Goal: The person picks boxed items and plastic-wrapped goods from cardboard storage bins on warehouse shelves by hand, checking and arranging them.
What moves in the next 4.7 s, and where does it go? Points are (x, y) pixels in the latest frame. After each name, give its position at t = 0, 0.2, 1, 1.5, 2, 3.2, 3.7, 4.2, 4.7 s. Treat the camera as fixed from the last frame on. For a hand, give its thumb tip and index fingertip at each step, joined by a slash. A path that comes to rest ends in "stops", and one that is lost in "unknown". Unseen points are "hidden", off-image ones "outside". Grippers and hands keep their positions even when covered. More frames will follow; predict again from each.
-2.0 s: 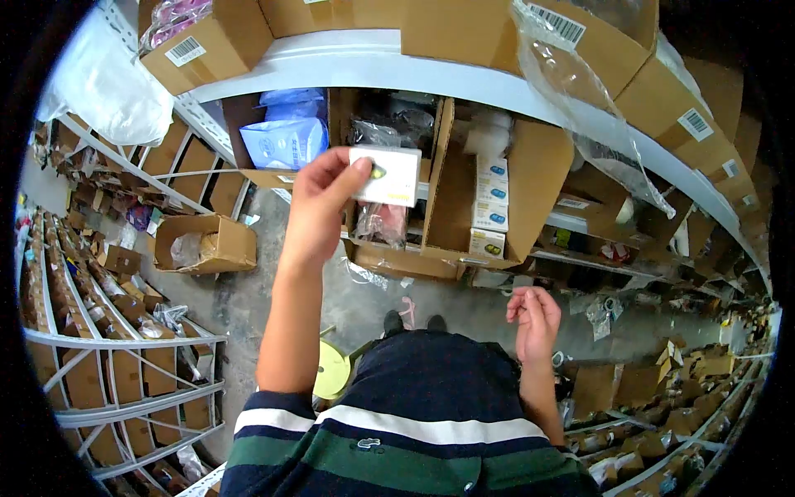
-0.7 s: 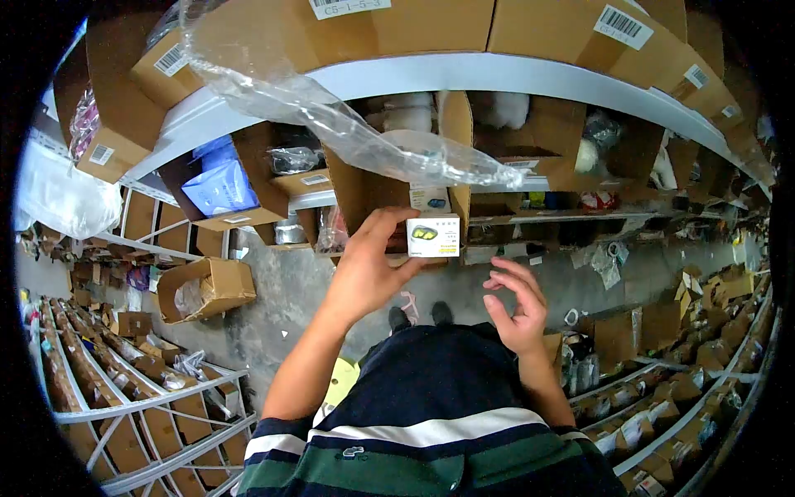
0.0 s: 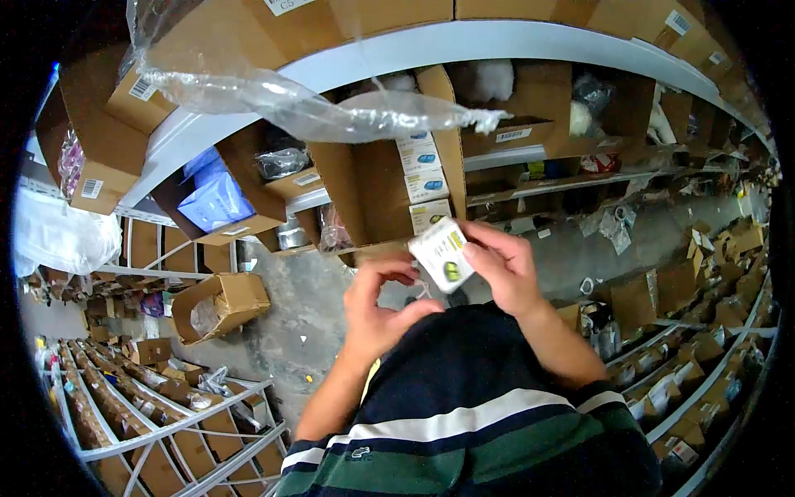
small white box with yellow-green picture: (442, 255) (433, 280) (428, 297) (426, 298) (423, 298) (439, 307) (486, 264) (476, 239) (395, 209)
left hand: (441, 301)/(399, 253) (427, 307)/(403, 251) (424, 314)/(400, 276) (424, 315)/(399, 275) (421, 315)/(396, 275) (432, 327)/(409, 285) (430, 216)/(399, 199) (412, 233)/(399, 223) (353, 333)/(348, 313)
right hand: (460, 256)/(449, 226) (441, 269)/(430, 246) (447, 278)/(432, 264) (446, 281)/(431, 264) (443, 280)/(426, 264) (460, 318)/(452, 280) (507, 275)/(503, 245) (497, 256)/(498, 222) (429, 221)/(413, 202)

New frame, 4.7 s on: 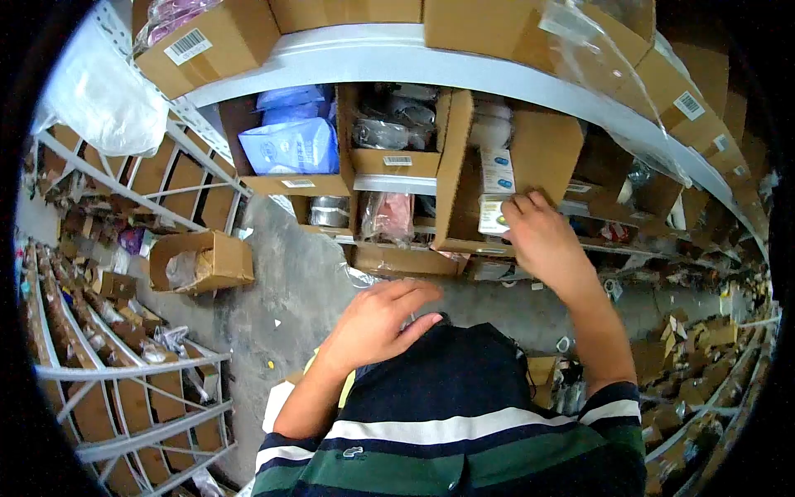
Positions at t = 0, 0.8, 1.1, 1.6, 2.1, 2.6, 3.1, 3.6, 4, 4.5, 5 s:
small white box with yellow-green picture: (496, 215) (499, 172) stops
cardboard bin of small white boxes: (503, 174) (499, 181) (502, 165) (498, 147) (495, 144) (500, 147) (506, 149) stops
cardboard bin of gray wrapped goods: (395, 132) (394, 132) (400, 123) (396, 131) (397, 151) (393, 155) (389, 197) (391, 195) (394, 201) (391, 214) (395, 217)
left hand: (435, 316)/(435, 296) (399, 171)/(402, 144) (403, 164)/(406, 147) (406, 165)/(400, 161) (398, 212)/(395, 207) (395, 218)/(394, 215) (390, 309)/(388, 303) (379, 312)/(385, 298) (421, 197)/(404, 127) (385, 304)/(388, 272) (340, 295)/(335, 254)
right hand: (518, 233)/(511, 213) (460, 258)/(467, 237) (464, 224)/(469, 208) (464, 189)/(469, 177) (465, 189)/(465, 174) (465, 189)/(467, 175) (477, 202)/(481, 173) (430, 260)/(458, 212) (435, 270)/(451, 232) (428, 318)/(444, 273) (424, 334)/(444, 290)

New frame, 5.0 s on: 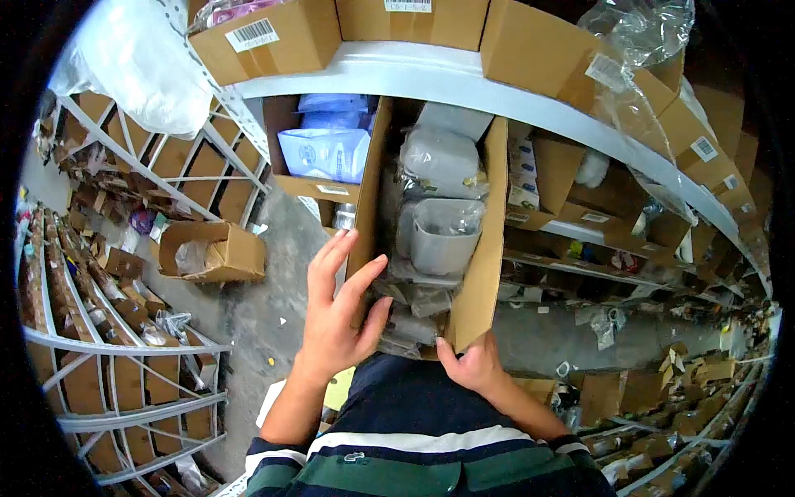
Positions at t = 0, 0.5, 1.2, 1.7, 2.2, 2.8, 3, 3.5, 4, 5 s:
cardboard bin of gray wrapped goods: (429, 230) (426, 236) (419, 228) (422, 228) (424, 224) (425, 224) (428, 224) (435, 217) (433, 202) (433, 214)
gray wrapped holder with yellow sticker: (441, 159) (446, 183) (461, 201) (461, 246) (429, 315) (418, 325) (419, 322) (417, 319) (406, 303) hidden
gray plastic-wrapped holder: (453, 121) (453, 121) (453, 121) (453, 121) (453, 121) (453, 121) (454, 136) (409, 218) (403, 225) (410, 258)
gray plastic-wrapped holder: hidden hidden hidden (442, 176) (442, 176) (442, 176) (442, 176) (442, 176) (442, 176) (452, 194)
left hand: (379, 298)/(383, 259) (483, 178)/(471, 143) (452, 243)/(468, 164) (432, 286)/(476, 194) (425, 353)/(462, 311) (425, 367)/(444, 346) (422, 370)/(435, 339) (420, 363)/(431, 336) (448, 347)/(433, 273) (441, 346)/(439, 283)
right hand: (443, 344)/(467, 304) (444, 337)/(466, 301) (444, 334)/(479, 283) (434, 345)/(480, 280) (440, 364)/(493, 287) (441, 268)/(432, 212) (433, 182)/(416, 151) (438, 215)/(438, 198) (443, 284)/(427, 241) (448, 214)/(429, 162)

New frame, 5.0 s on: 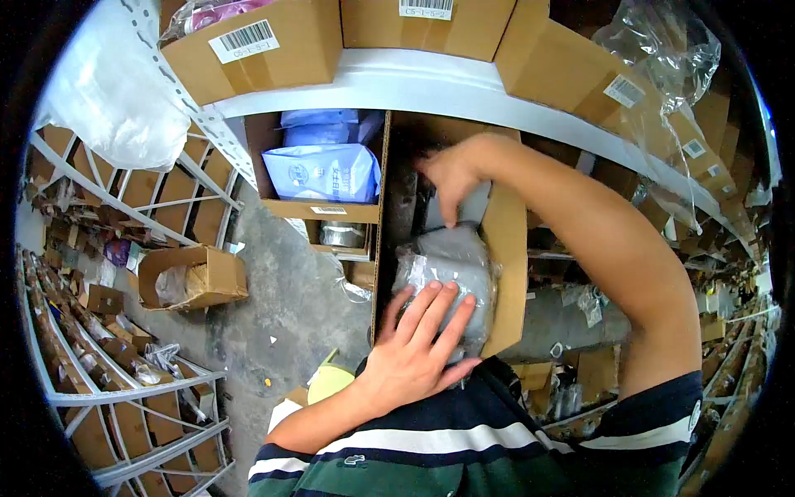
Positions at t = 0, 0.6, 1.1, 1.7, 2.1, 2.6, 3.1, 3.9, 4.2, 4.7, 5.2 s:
gray wrapped holder with yellow sticker: hidden hidden hidden (444, 383) (438, 389) (436, 391) (435, 394) (433, 400) (428, 398) (421, 396) (425, 392)
gray plastic-wrapped holder: (445, 286) (448, 293) (461, 331) (466, 329) (466, 332) (464, 333) hidden hidden hidden hidden hidden
gray plastic-wrapped holder: (457, 205) (451, 211) (457, 193) (455, 216) (458, 218) (456, 203) (476, 335) (488, 338) stops
dark translucent wrapped holder: (402, 205) (402, 205) (402, 205) (402, 205) (402, 205) (402, 205) (402, 205) (402, 205) (416, 222) (430, 186) (420, 185)
left hand: (474, 362)/(470, 304) (480, 357)/(475, 301) (486, 354)/(470, 294) (476, 356)/(455, 266) (480, 353)/(457, 269) (475, 356)/(456, 270) (472, 403)/(407, 256) (479, 384)/(475, 297) stops
right hand: (457, 227)/(426, 172) (454, 232)/(435, 185) (464, 280)/(442, 233) (434, 218)/(443, 162) (440, 216)/(455, 160) (480, 233)/(463, 166) (521, 373)/(524, 347) (427, 212)/(410, 178) (454, 237)/(445, 205) (436, 206)/(437, 177) (428, 192)/(437, 174)

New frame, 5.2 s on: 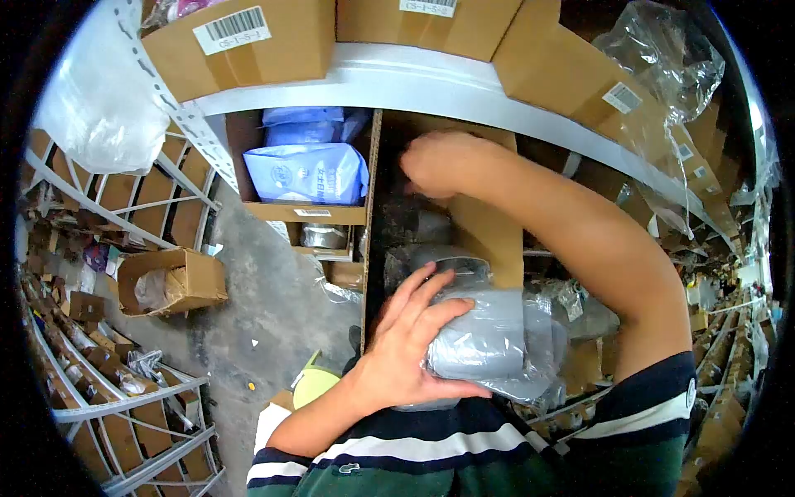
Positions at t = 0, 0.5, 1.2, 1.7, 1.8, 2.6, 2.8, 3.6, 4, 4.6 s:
gray wrapped holder with yellow sticker: (426, 400) (443, 400) (435, 396) stops
gray plastic-wrapped holder: (487, 338) (486, 344) (506, 327) stops
gray plastic-wrapped holder: hidden hidden (510, 207) (406, 189) (400, 190) hidden hidden (417, 162) stops
dark translucent wrapped holder: (410, 186) (449, 176) hidden hidden hidden hidden hidden hidden hidden hidden
left hand: (480, 386)/(471, 303) (478, 382)/(466, 290) (467, 341)/(470, 296) stops
right hand: (417, 193)/(426, 175) (532, 376)/(482, 324) (568, 224)/(480, 149) (424, 220)/(410, 154) (417, 210)/(408, 159) (415, 189)/(405, 167) (430, 200)/(420, 176) (408, 231)/(404, 223) (398, 234)/(396, 229) (398, 234)/(402, 222)

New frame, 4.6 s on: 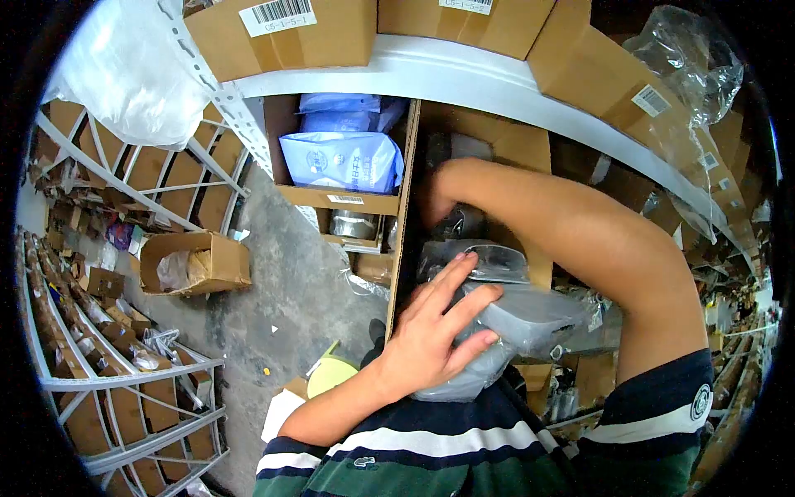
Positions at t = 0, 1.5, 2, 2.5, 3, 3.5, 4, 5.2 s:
gray plastic-wrapped holder: (478, 354) (481, 348) (480, 350) (479, 351) (477, 352) (473, 352) (482, 343) (486, 316)
gray plastic-wrapped holder: (530, 318) (530, 312) (529, 310) (528, 309) (527, 310) (527, 306) (522, 300) (511, 216)
dark gray wrapped holder: (457, 221) (454, 213) (459, 206) (448, 179) (445, 177) (462, 157) stops
right hand: (429, 225)/(433, 214) (463, 234)/(453, 197) (466, 217)/(464, 182) (473, 172)/(456, 149) (460, 177)/(461, 166) (449, 177)/(453, 172) (555, 280)/(533, 224) (535, 260)/(525, 176)

